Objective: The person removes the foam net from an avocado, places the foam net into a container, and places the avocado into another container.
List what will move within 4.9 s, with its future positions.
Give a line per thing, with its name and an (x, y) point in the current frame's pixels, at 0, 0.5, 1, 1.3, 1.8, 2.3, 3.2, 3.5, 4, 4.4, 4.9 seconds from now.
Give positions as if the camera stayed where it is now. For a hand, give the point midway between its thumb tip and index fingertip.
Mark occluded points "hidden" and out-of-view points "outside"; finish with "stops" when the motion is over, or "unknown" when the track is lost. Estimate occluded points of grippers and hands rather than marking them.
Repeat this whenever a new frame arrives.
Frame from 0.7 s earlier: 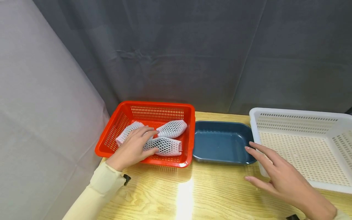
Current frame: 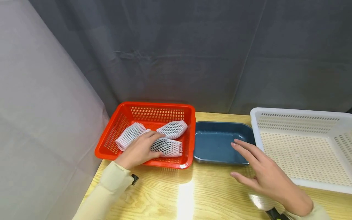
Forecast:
right hand: (234, 157) (225, 159) (219, 158) (214, 159) (208, 160) (207, 160) (208, 160) (207, 159) (206, 158) (209, 160) (213, 160)

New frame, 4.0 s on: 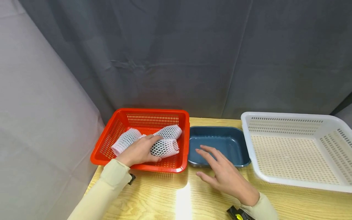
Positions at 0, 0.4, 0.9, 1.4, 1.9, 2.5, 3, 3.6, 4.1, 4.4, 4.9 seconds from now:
white foam net sleeve: (162, 148) (164, 146) (165, 147) (171, 150) (181, 156) (193, 168) (202, 187) (201, 198) (200, 200) (201, 200) (203, 198)
dark green avocado: (159, 148) (160, 146) (161, 147) (167, 150) (176, 156) (188, 168) (195, 186) (196, 197) (195, 199) (197, 200) (199, 197)
left hand: (169, 147) (170, 145) (172, 146) (178, 148) (186, 154) (197, 166) (206, 182) (206, 194) (204, 195) (207, 197) (210, 195)
right hand: (201, 161) (203, 162) (207, 162) (209, 163) (215, 165) (222, 168) (226, 173) (226, 185) (226, 193) (227, 198) (224, 197)

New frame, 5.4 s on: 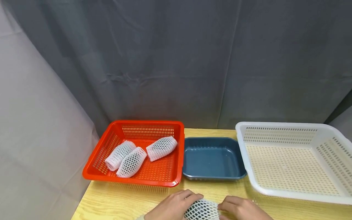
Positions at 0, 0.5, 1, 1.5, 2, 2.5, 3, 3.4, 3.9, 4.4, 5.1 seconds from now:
right hand: (221, 211) (220, 210) (218, 211) (218, 213) (217, 211) (215, 214) (213, 215) (211, 215) (207, 212) (206, 212) (202, 209)

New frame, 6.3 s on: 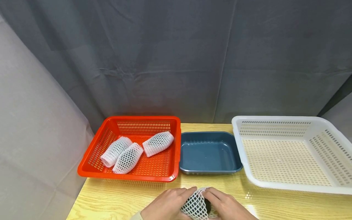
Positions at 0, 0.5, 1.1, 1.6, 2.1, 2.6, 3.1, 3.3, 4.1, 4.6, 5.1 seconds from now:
white foam net sleeve: (195, 205) (196, 205) (198, 205) (199, 206) (200, 205) (200, 204) (200, 205) (200, 205) (200, 204) (200, 196) (205, 188)
dark green avocado: (201, 206) (204, 206) (210, 207) (216, 209) (220, 209) (223, 210) (224, 212) (223, 212) stops
left hand: (201, 202) (201, 203) (200, 201) (199, 201) (199, 200) (194, 197) (195, 196) (194, 195) (195, 194) (193, 192) (197, 186)
right hand: (203, 205) (206, 205) (210, 206) (213, 209) (218, 207) (224, 209) (224, 209) (224, 211) (223, 214) (226, 217) (228, 216)

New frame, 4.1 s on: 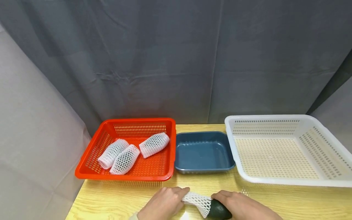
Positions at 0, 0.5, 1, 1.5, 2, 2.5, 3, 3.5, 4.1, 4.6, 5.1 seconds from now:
white foam net sleeve: (196, 201) (196, 195) (201, 189) (204, 174) (204, 157) (202, 144) (205, 141) (203, 142) (204, 141) (208, 143) (203, 145)
left hand: (190, 192) (188, 190) (192, 184) (195, 167) (196, 152) (198, 141) (201, 139) (199, 140) (202, 139) (205, 140) (201, 142)

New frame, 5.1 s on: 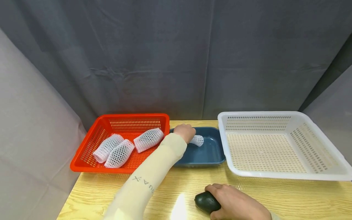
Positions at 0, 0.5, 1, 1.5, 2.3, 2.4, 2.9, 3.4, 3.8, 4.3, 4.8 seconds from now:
white foam net sleeve: (195, 140) (194, 143) (193, 144) (193, 146) (189, 152) stops
left hand: (194, 138) (193, 141) (192, 149) (192, 150) (197, 145) (198, 144) (200, 142) (201, 144) (199, 146) (192, 147) (190, 150)

